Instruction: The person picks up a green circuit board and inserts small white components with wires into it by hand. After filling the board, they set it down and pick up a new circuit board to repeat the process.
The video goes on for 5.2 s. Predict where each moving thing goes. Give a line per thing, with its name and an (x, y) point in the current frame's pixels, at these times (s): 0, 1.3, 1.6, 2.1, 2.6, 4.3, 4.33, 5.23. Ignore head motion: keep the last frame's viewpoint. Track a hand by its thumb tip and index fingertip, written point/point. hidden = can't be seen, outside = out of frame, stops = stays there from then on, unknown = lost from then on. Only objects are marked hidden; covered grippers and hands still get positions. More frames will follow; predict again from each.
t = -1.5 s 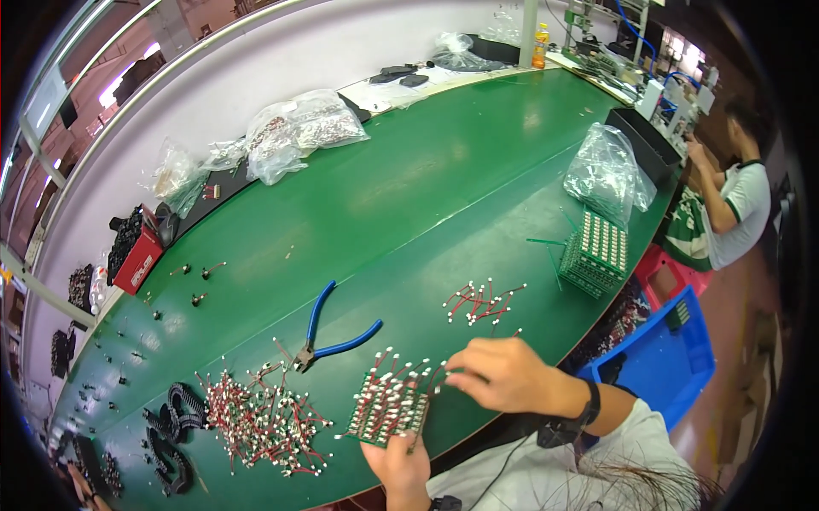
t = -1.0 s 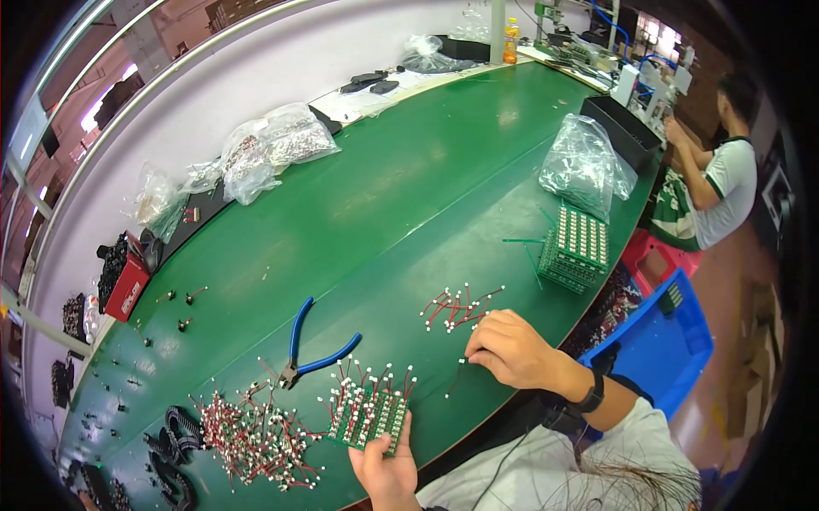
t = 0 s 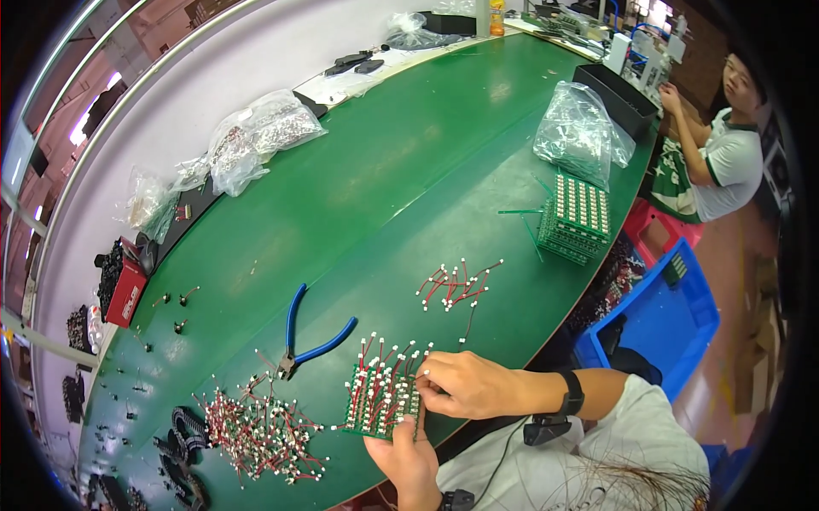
green circuit board with wired connectors: (383, 402) (376, 414) (372, 414) (364, 415) (370, 410) (388, 407) (388, 407) (344, 415)
short wire with white connectors: (468, 322) (468, 322) (453, 361) (425, 359) (428, 360) hidden hidden (409, 381)
left hand: (408, 418)/(381, 390) (402, 425)/(373, 404) (401, 430)/(360, 400) (393, 429)/(359, 401) (400, 424)/(370, 397) (412, 415)/(399, 403) (412, 416)/(400, 404) (375, 432)/(338, 405)
right hand: (423, 395)/(431, 384) (443, 367)/(435, 353) (471, 346)/(465, 336) (450, 342)/(443, 334) (432, 409)/(430, 403) (433, 402)/(436, 399) (434, 401)/(437, 398) (414, 380)/(410, 373)

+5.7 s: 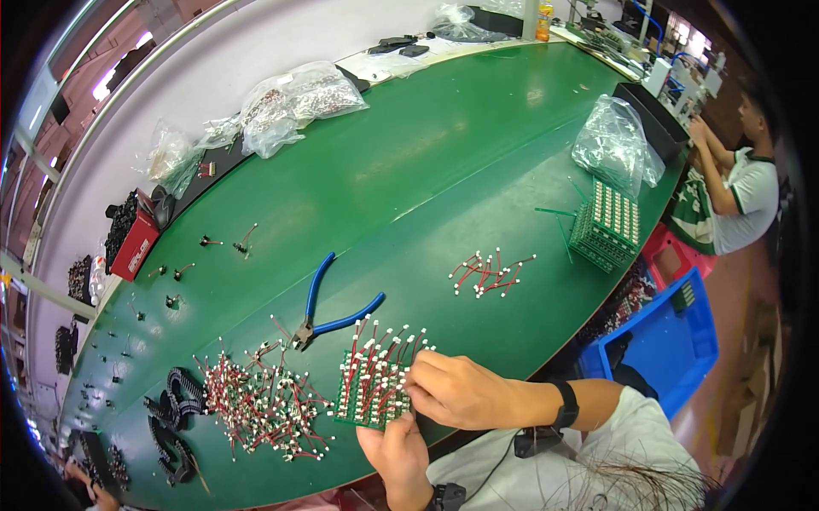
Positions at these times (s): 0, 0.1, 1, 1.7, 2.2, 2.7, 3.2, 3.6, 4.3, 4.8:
green circuit board with wired connectors: (374, 391) (376, 393) (390, 387) (389, 389) (399, 385) (409, 387) (369, 394) (365, 393) (360, 359) (374, 352)
short wire with white connectors: (408, 376) (409, 376) (418, 380) (420, 385) (429, 386) (439, 385) hidden hidden hidden hidden
left hand: (407, 419)/(378, 381) (412, 420)/(381, 382) (421, 412)/(398, 382) (421, 414)/(402, 386) (428, 410)/(412, 383) (432, 418)/(416, 387) (393, 426)/(362, 389) (387, 426)/(358, 388) (391, 385)/(357, 352) (408, 375)/(374, 345)
right hand: (413, 395)/(415, 384) (412, 391)/(417, 382) (418, 399)/(423, 389) (426, 390)/(434, 383) (429, 392)/(437, 378) (449, 384)/(438, 372) (460, 309)/(453, 295) (453, 288)/(450, 285) (416, 317)/(411, 315) (423, 347)/(424, 336)

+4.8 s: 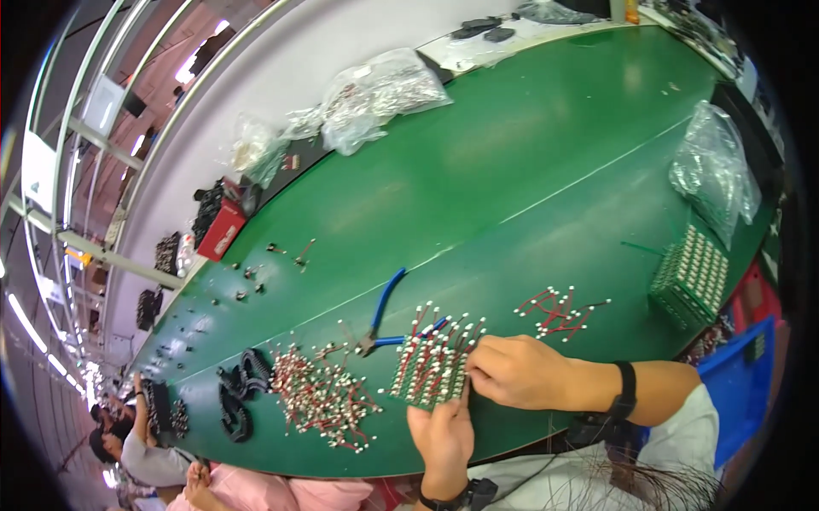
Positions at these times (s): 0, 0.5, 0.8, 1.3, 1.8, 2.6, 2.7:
green circuit board with wired connectors: (429, 372) (437, 372) (442, 372) (442, 376) (442, 375) (452, 369) (452, 369)
short wire with white connectors: (470, 356) (471, 367) (474, 373) (476, 376) (472, 373) (483, 368) (483, 368)
left hand: (454, 400)/(431, 364) (465, 399)/(442, 363) (469, 397)/(445, 364) (469, 400)/(447, 370) (472, 401)/(450, 367) (472, 397)/(461, 369) (473, 397)/(462, 369)

